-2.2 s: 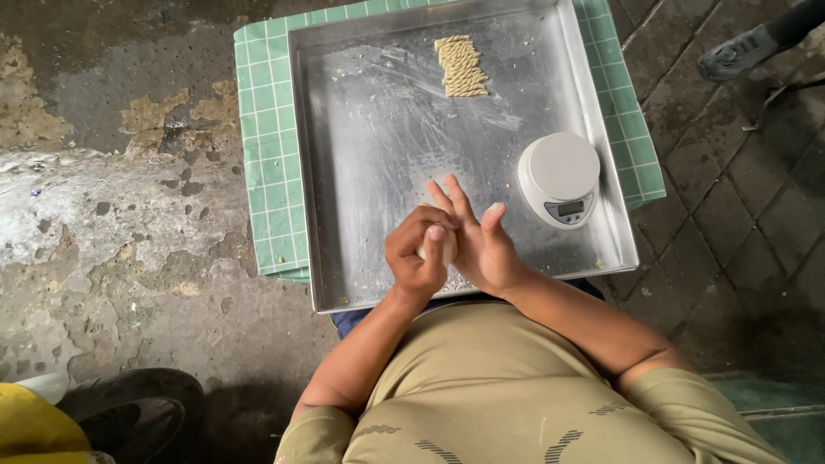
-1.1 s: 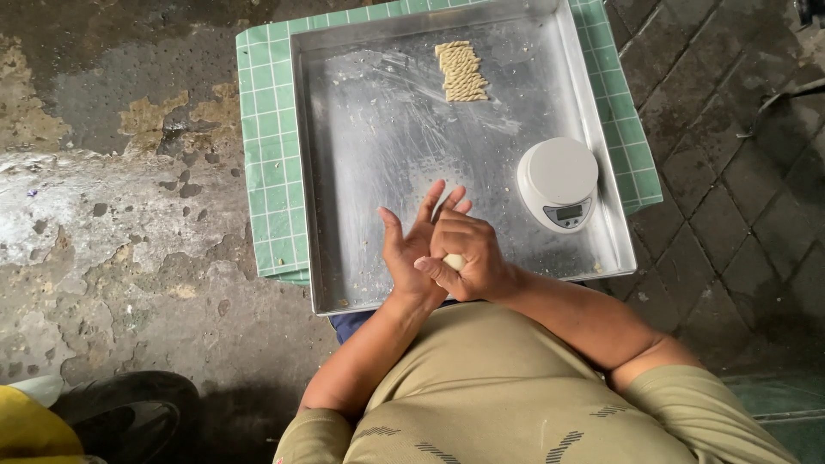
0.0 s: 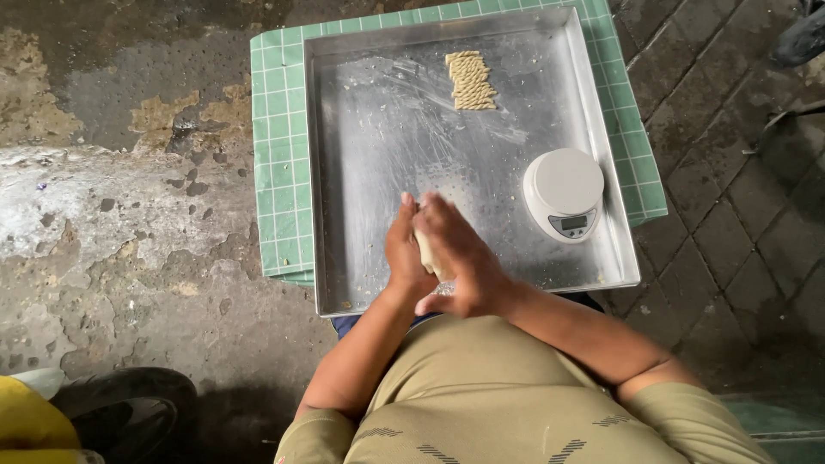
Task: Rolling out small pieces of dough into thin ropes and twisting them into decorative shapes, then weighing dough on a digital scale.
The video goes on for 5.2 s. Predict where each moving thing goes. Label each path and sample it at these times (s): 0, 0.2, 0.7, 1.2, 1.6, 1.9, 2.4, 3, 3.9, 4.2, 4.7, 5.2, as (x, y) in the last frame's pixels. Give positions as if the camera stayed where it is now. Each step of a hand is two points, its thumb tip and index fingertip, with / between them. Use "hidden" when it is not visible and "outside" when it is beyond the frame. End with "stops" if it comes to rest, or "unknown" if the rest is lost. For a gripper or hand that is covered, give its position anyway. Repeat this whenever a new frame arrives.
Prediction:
large lump of dough: (429, 253) (434, 267) (443, 256) (448, 253) (448, 248) (449, 254) (429, 235) (450, 255) (457, 238) (438, 241) (426, 236) (429, 237)
left hand: (404, 208)/(431, 218) (416, 218)/(446, 214) (406, 208)/(465, 205) (416, 211)/(464, 211) (413, 210)/(460, 210) (462, 226)/(473, 222) (391, 180)/(418, 217) (386, 204)/(451, 183) (488, 251)/(471, 193) (471, 243)/(456, 236) (445, 228)/(428, 235) (435, 236)/(428, 236)
right hand: (421, 316)/(422, 213) (402, 293)/(404, 247) (423, 262)/(447, 271) (429, 248)/(450, 264) (453, 241)/(454, 186) (452, 237)/(475, 164) (471, 242)/(472, 172) (424, 270)/(425, 242) (465, 284)/(479, 172) (487, 286)/(478, 178) (434, 251)/(433, 220) (437, 241)/(438, 228)

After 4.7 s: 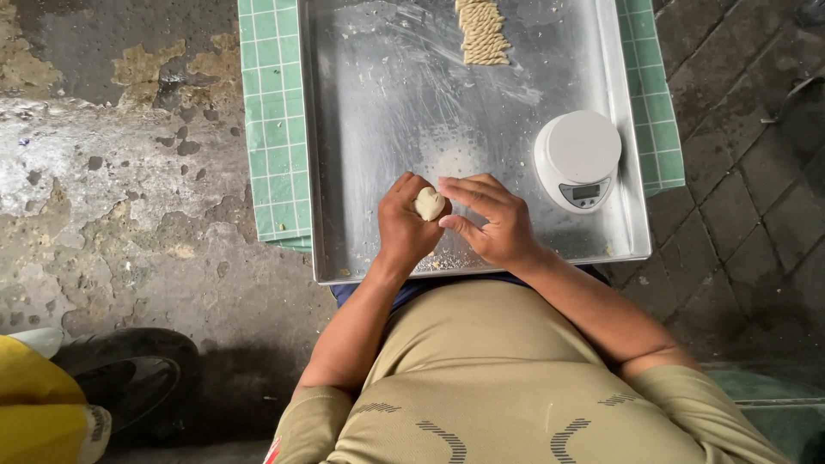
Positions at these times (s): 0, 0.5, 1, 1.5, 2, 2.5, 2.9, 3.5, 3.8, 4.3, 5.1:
large lump of dough: (429, 204) (432, 205) (422, 199) (367, 188) (358, 176) (353, 186) stops
small piece of dough: hidden hidden (457, 210) (476, 203) (470, 217) (475, 216) (457, 230) (432, 251) (435, 255) (434, 255) (445, 254)
left hand: (449, 195)/(431, 203) (438, 204)/(431, 204) (425, 196)/(417, 194) (398, 203)/(355, 166) (375, 176)/(346, 150) (471, 235)/(469, 202) (455, 228)/(455, 218) (453, 243)/(453, 229) (454, 244)/(455, 232) (456, 246)/(457, 235) (459, 257)/(462, 244)
right hand: (438, 220)/(438, 188) (440, 209)/(443, 196) (456, 208)/(454, 205) (482, 200)/(477, 196) (470, 230)/(478, 203) (473, 218)/(478, 210) (485, 221)/(479, 218) (684, 230)/(687, 228) (624, 203)/(636, 175) (598, 202)/(625, 158) (596, 204)/(627, 155)

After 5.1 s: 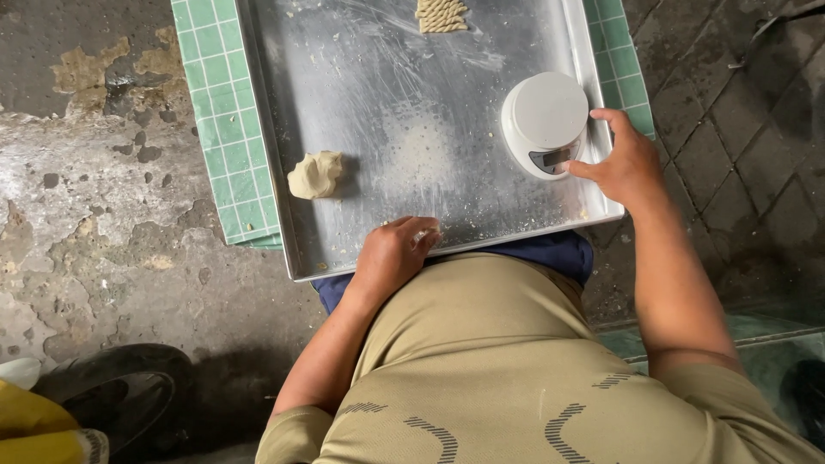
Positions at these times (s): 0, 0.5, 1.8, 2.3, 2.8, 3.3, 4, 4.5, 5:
right hand: (568, 168)/(595, 113) (568, 170)/(596, 121) (570, 166)/(576, 105) (554, 143)/(575, 88) (598, 125)/(592, 123) (583, 174)/(588, 173) (555, 157)/(577, 90) stops

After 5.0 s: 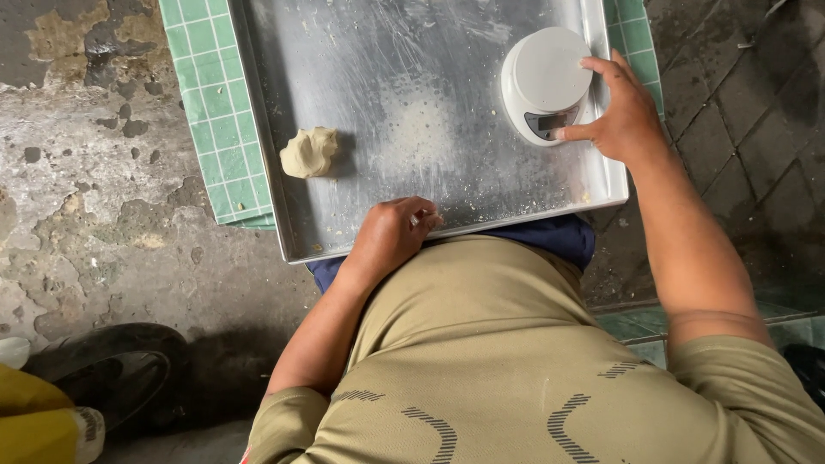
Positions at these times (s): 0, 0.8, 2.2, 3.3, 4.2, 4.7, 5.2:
right hand: (559, 139)/(582, 65) (559, 139)/(594, 46) (563, 135)/(621, 42) stops

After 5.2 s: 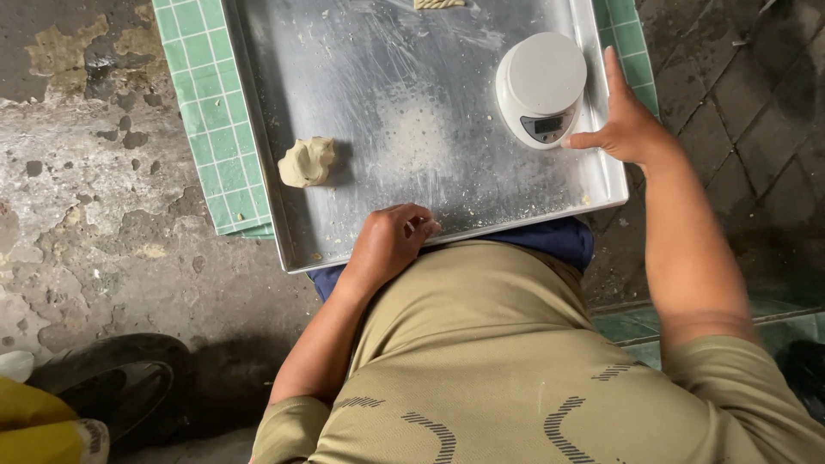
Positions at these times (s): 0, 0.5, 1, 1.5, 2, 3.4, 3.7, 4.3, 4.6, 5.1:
right hand: (563, 141)/(613, 47) (629, 94)/(633, 100) (702, 120)/(681, 138) (660, 139)/(651, 128) (668, 138)/(649, 136) (662, 134)/(656, 118) (652, 130)/(656, 123) (703, 130)/(679, 143) (705, 117)/(691, 161) (664, 128)/(667, 117)

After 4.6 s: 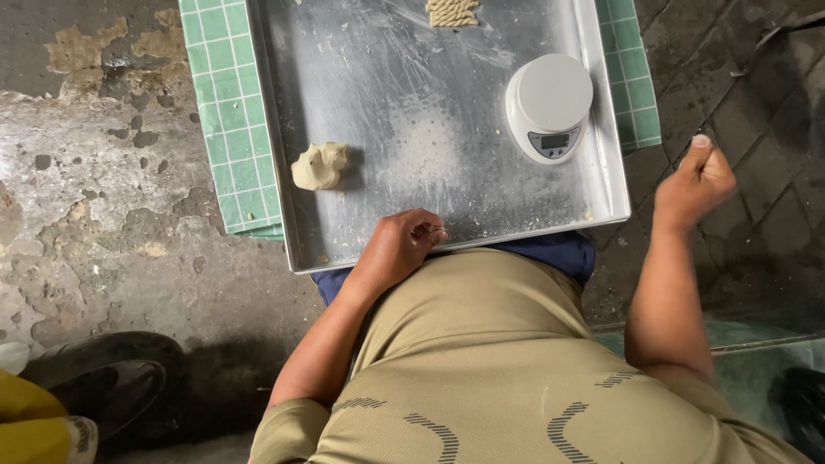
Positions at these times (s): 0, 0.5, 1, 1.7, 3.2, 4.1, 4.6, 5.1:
small piece of dough: (437, 233) (429, 232) (432, 230) (431, 223) (456, 205) (443, 203) (457, 202) (452, 200)
left hand: (443, 236)/(440, 228) (436, 234)/(437, 229) (438, 232)/(437, 226) (429, 227)/(438, 209) (448, 204)/(447, 187) (457, 212)/(447, 192) stops
right hand: (709, 139)/(694, 181) (668, 148)/(671, 138) (679, 183)/(665, 171) (701, 146)/(696, 125) (454, 211)/(457, 201) (449, 215)/(446, 194) (456, 206)/(456, 192) (459, 203)/(461, 190)

